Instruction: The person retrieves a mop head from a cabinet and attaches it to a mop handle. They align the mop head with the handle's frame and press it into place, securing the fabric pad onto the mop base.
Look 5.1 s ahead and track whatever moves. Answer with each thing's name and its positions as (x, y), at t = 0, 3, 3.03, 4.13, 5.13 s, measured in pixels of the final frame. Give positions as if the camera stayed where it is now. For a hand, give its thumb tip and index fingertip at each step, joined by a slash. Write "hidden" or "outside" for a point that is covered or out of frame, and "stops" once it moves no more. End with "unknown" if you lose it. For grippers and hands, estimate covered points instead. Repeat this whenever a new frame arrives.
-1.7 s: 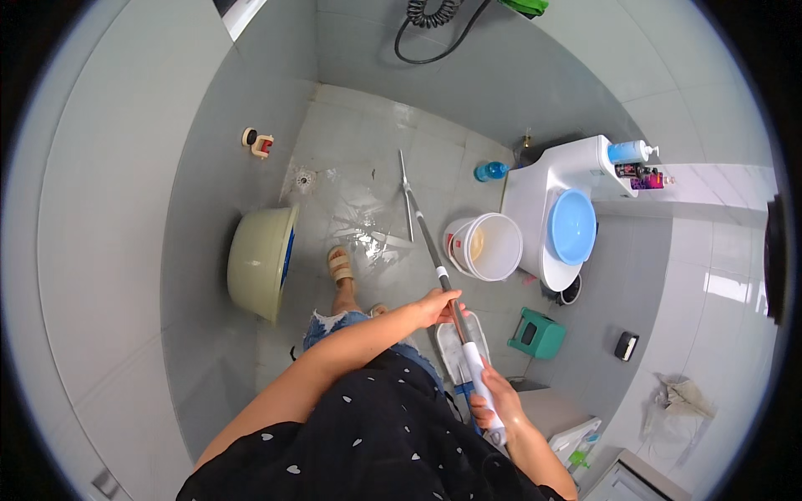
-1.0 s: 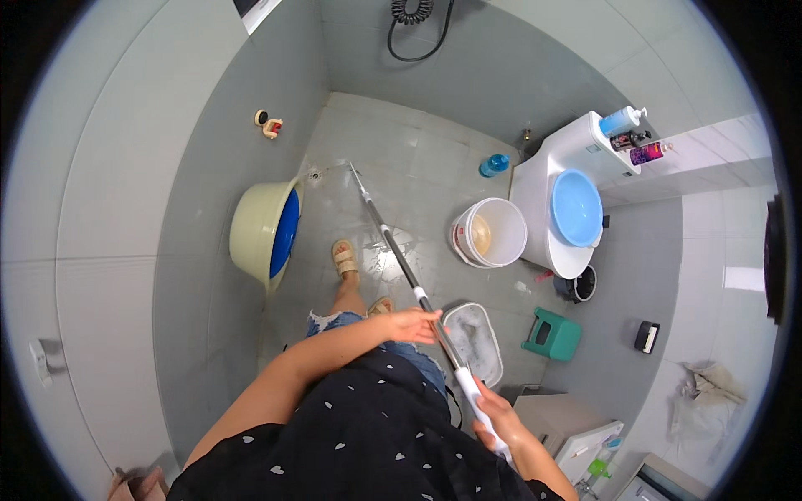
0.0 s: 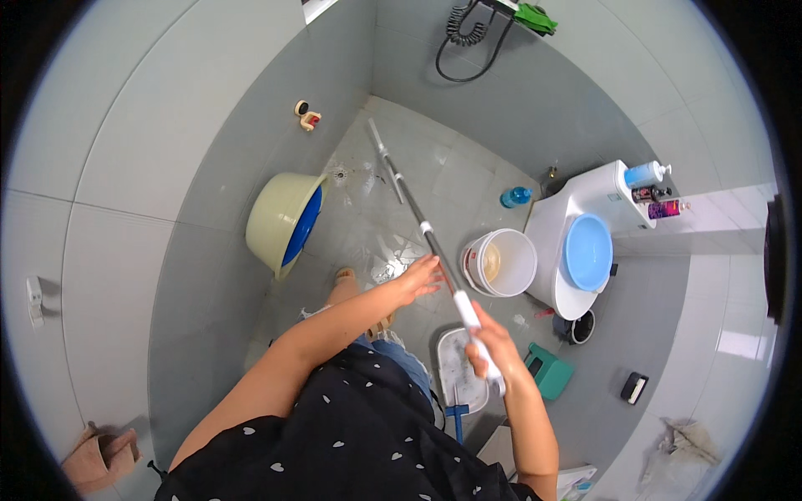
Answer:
floor squeegee with white grip: (430, 238) (444, 93) (449, 92) (458, 117) (408, 249)
left hand: (440, 260)/(443, 255) (398, 51)/(385, 47) (406, 50)/(392, 45) (439, 86)/(428, 75) (356, 290)/(343, 289)
right hand: (471, 330)/(473, 302) (570, 258)/(568, 258) (576, 268)/(574, 268) (587, 344)/(585, 341) (395, 257)/(368, 263)

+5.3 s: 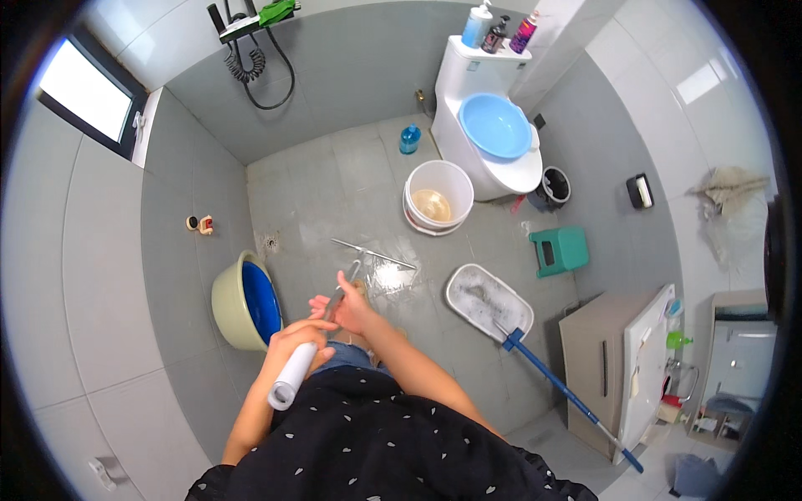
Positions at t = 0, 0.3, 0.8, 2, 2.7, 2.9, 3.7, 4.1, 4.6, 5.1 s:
floor squeegee with white grip: (335, 299) (387, 334) (422, 284) (295, 183) (411, 206) (409, 218) (382, 250) (450, 257) (358, 260) (361, 291)
white plastic bucket: (437, 197) (437, 197) (437, 197) (341, 133) stops
left hand: (332, 351)/(321, 347) (391, 388)/(383, 379) (406, 338)/(393, 328) (259, 228)/(251, 220) (325, 228)/(349, 239) (345, 248)/(364, 265) (272, 299)/(282, 302) (385, 291)/(375, 302) (263, 289)/(268, 291) (259, 345)/(268, 334)
right hand: (340, 273)/(323, 291) (390, 303)/(391, 310) (427, 268)/(427, 276) (299, 188)/(302, 193) (399, 220)/(397, 221) (400, 229)/(398, 231) (364, 257)/(364, 258) (438, 263)/(450, 267) (334, 263)/(358, 273) (329, 293)/(348, 298)

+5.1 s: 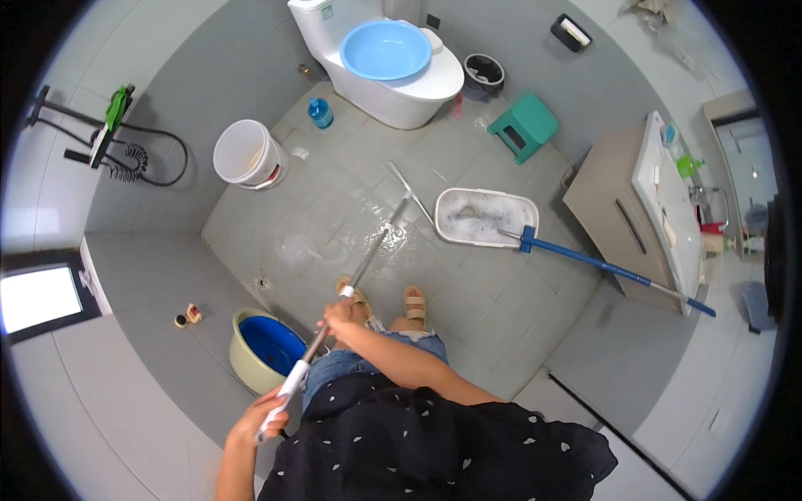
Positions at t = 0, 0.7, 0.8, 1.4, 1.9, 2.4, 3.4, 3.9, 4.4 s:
floor squeegee with white grip: (347, 291) (294, 345) (313, 331) (277, 344) (310, 367) (267, 369) (294, 337) (368, 324) (492, 381)
left hand: (280, 401)/(286, 384) (307, 463)/(292, 436) (317, 456)/(306, 430) (310, 434)/(304, 419) (319, 479)/(316, 458) (291, 469)/(283, 448) (323, 449)/(302, 420) (284, 427)/(299, 412) (452, 434)/(452, 446)
right hand: (323, 306)/(345, 299) (287, 356)/(289, 357) (306, 345)/(307, 345) (294, 353)/(293, 352) (325, 375)/(327, 378) (281, 378)/(283, 379) (297, 345)/(300, 349) (338, 320)/(339, 323) (454, 349)/(454, 354)

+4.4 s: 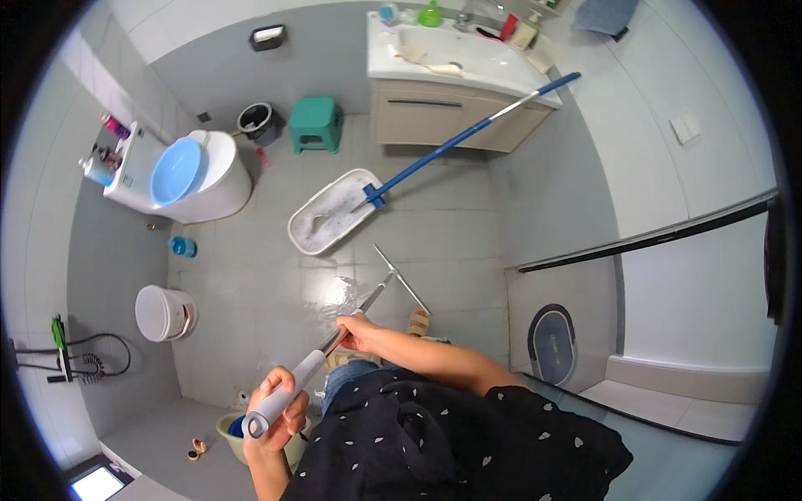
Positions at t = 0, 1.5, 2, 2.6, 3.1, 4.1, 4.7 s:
floor squeegee with white grip: (355, 318) (549, 124) (537, 122) stops
blue-handled flat mop: (457, 139) (457, 139) (457, 139) (454, 128) (406, 128) (414, 302) (444, 273)
left hand: (261, 373)/(287, 387) (462, 125)/(461, 131) (425, 165)/(422, 165) (417, 174)/(417, 174) (441, 127)/(431, 134) (529, 389)/(522, 397) (590, 312)/(583, 330)
right hand: (334, 321)/(339, 325) (558, 119)/(556, 121) (531, 99)/(537, 107) (531, 65)/(533, 64) (462, 49)/(464, 47) (419, 283)/(419, 282) (428, 272)/(425, 259)

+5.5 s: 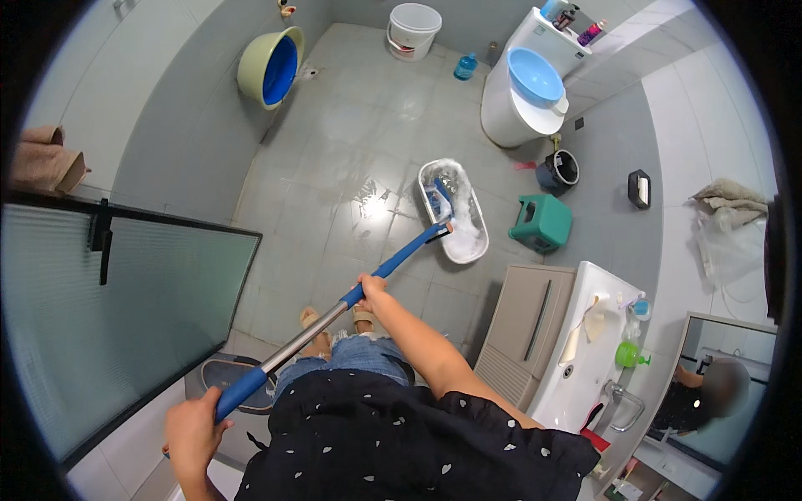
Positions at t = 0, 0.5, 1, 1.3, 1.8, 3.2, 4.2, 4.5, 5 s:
blue-handled flat mop: (352, 297) (357, 299) (335, 284) (311, 280) (285, 263) (266, 350) (240, 366) stops
white oblong mop tub: (452, 210) (452, 210) (447, 214) (437, 217) (411, 226) (387, 242) stops
left hand: (231, 426)/(214, 405) (244, 426)/(233, 398) (193, 404)/(188, 368) (151, 402)/(150, 367) (90, 389)/(91, 345) (104, 471)/(98, 465) (157, 465)/(147, 449) (179, 438)/(164, 415) (171, 436)/(163, 434)
right hand: (359, 278)/(366, 280) (366, 279)/(371, 281) (346, 266)/(346, 268) (323, 262)/(323, 264) (296, 243)/(297, 247) (274, 316)/(277, 323) (239, 350)/(249, 351) (239, 350)/(244, 353) (261, 319)/(266, 325)

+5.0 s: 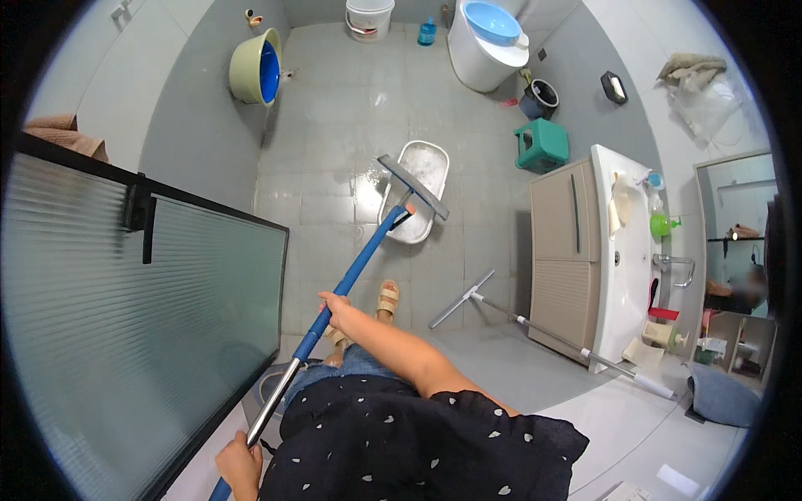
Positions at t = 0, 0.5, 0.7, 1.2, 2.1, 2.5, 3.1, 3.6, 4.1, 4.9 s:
blue-handled flat mop: (307, 347) (306, 353) (299, 354) (306, 364) (294, 408) (266, 424) (290, 395) (287, 388) (325, 350) (317, 358)
left hand: (253, 448)/(244, 448) (220, 454)/(222, 454) (212, 449)/(216, 454) (247, 456)/(234, 454) (261, 486)/(249, 494) outside (238, 480)/(220, 480) (232, 465)/(219, 469) (295, 423)/(284, 414) (272, 433)/(268, 432)
right hand: (320, 291)/(326, 298) (336, 284)/(343, 295) (327, 285)/(331, 294) (328, 305)/(334, 313) (305, 357)/(307, 359) (281, 372)/(284, 374) (310, 336)/(312, 342) (312, 314)/(316, 326) (359, 272)/(363, 281) (362, 267)/(360, 271)

